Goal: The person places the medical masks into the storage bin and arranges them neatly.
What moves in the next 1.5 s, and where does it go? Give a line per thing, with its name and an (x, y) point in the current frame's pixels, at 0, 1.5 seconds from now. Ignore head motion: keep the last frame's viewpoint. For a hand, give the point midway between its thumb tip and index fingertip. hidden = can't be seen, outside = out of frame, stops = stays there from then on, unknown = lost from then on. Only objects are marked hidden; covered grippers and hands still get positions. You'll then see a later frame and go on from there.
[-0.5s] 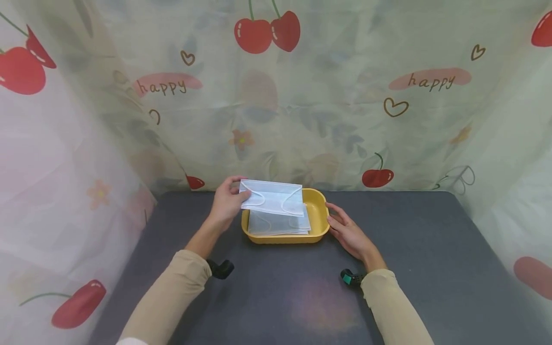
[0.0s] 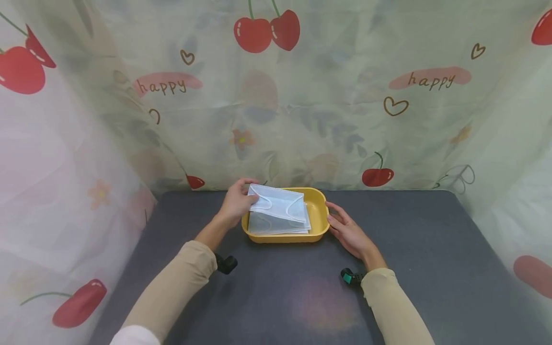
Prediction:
light blue medical mask: (277, 203) (281, 214)

